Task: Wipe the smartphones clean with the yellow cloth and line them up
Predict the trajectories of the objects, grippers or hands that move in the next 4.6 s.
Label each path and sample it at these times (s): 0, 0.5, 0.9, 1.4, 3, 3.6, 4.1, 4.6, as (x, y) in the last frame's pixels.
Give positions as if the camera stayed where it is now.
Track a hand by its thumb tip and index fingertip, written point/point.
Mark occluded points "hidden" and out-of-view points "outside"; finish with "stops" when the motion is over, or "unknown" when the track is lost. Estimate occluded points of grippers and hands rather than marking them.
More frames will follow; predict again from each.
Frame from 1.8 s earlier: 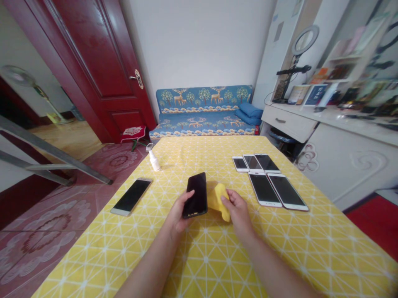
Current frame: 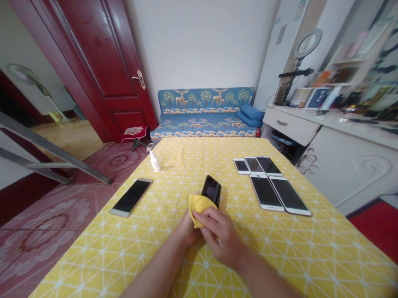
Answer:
black smartphone: (209, 199) (211, 223) (211, 215) (202, 195) (207, 195) (204, 203) (185, 190) (217, 203)
yellow cloth: (200, 209) (219, 187) (224, 185) (201, 209) (198, 204) (215, 190) (198, 249) (200, 253)
left hand: (204, 197)/(210, 210) (210, 201)/(227, 218) (207, 198)/(227, 215) (193, 191)/(210, 199) (201, 194)/(220, 201) (199, 199)/(207, 200) (182, 186)/(191, 186) (209, 201)/(213, 196)
right hand: (205, 227)/(192, 213) (222, 203)/(212, 189) (226, 200)/(218, 185) (206, 222)/(193, 212) (204, 219)/(193, 205) (221, 205)/(211, 193) (203, 223)/(200, 223) (205, 222)/(209, 196)

